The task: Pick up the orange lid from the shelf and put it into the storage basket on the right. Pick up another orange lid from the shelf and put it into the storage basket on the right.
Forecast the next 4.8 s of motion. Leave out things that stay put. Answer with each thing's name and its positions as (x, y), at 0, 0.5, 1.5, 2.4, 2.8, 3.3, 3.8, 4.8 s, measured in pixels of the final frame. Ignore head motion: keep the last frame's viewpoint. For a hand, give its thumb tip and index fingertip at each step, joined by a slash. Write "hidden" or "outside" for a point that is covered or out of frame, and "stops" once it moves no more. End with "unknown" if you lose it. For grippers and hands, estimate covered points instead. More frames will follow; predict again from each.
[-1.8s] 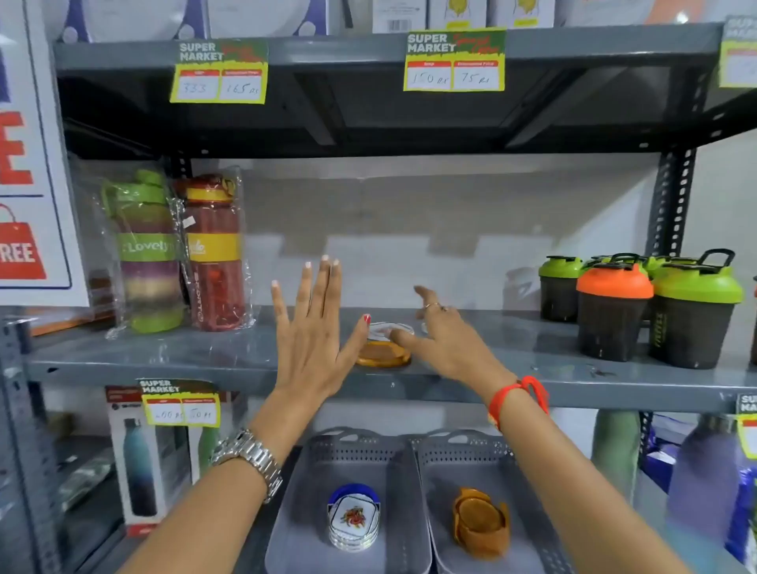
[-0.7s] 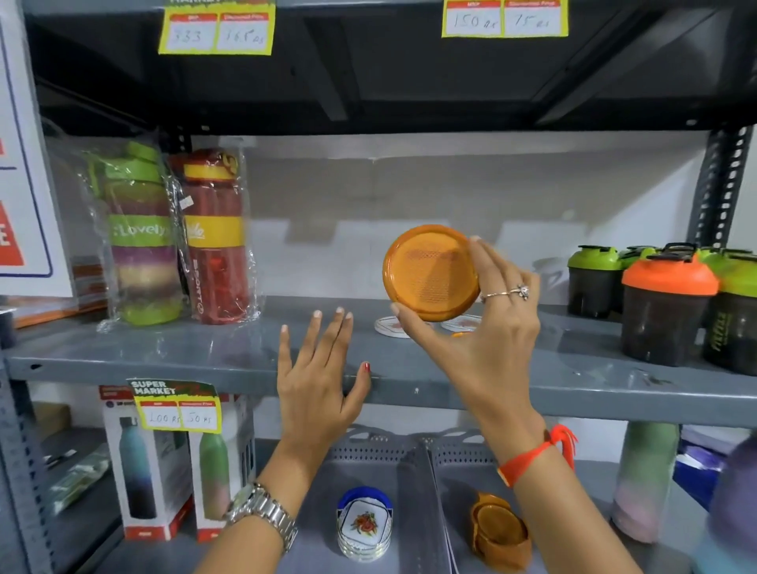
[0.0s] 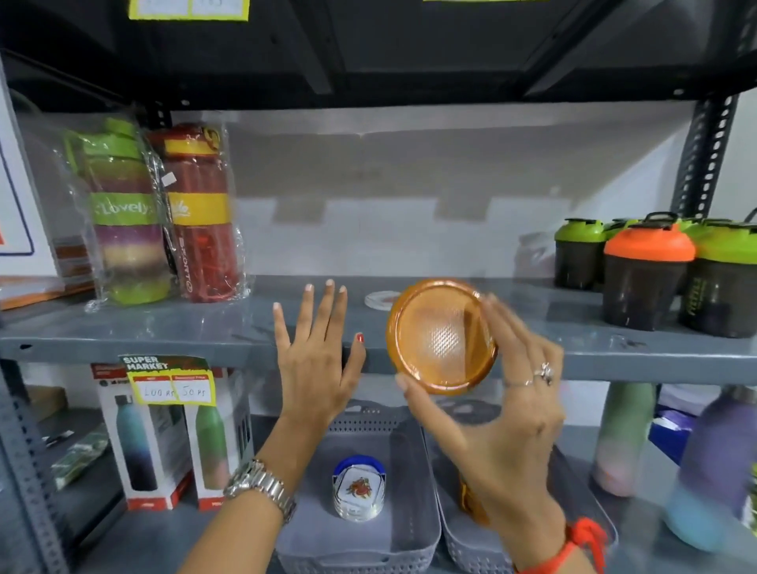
round orange lid: (442, 336) (483, 469) (492, 490) (492, 490) (492, 490) (492, 490) hidden hidden
round orange lid: (463, 321) (463, 321) (463, 321) (451, 313) (427, 263) (425, 278) (452, 454) (479, 482)
left hand: (359, 328)/(336, 284) (370, 327)/(353, 290) (372, 338)/(353, 300) (371, 336)/(358, 303) (372, 336)/(361, 300) (374, 330)/(353, 302) (367, 329)/(357, 290) (367, 335)/(357, 300)
right hand: (408, 374)/(481, 306) (462, 477)/(499, 467) (500, 400)/(505, 395) (428, 318)/(475, 299) (397, 293)/(467, 230) (398, 317)/(473, 244) (434, 479)/(468, 440) (475, 493)/(498, 481)

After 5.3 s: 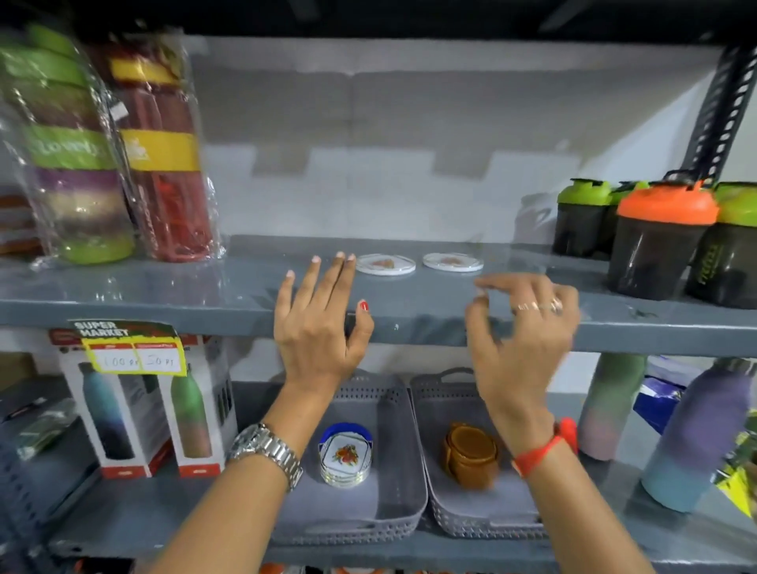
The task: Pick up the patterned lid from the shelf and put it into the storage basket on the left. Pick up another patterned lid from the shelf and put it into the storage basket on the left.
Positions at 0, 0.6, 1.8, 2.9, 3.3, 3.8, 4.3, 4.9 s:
white floral patterned lid: (384, 264) (381, 261) (471, 190) (339, 457) (335, 446) stops
right hand: (488, 289)/(480, 282) (357, 268)/(400, 260) (413, 250)/(527, 148) (314, 480)/(352, 462) (316, 468)/(362, 422) (319, 427)/(348, 410) (426, 253)/(442, 235) (408, 261)/(450, 249)

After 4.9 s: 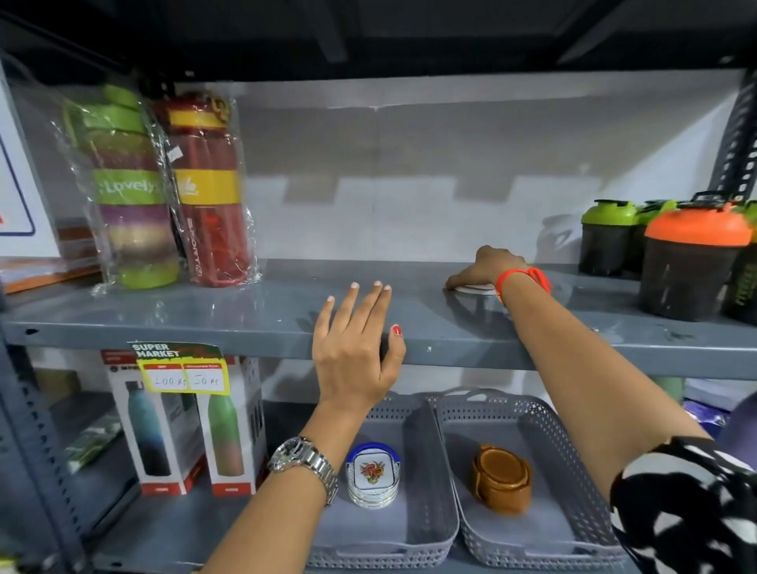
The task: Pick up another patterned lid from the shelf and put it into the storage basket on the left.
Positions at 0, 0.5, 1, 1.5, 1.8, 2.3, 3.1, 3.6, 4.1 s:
white floral patterned lid: (479, 288) (454, 245) (497, 220) (453, 434) (383, 492) (367, 469) (367, 468) (377, 470) (377, 470)
right hand: (437, 289)/(477, 276) (428, 267)/(477, 235) (439, 279)/(527, 197) (423, 480)/(466, 402) (361, 510)/(397, 477) (351, 488)/(387, 454) (353, 504)/(378, 446) (446, 434)/(477, 409) (469, 492)/(501, 459)

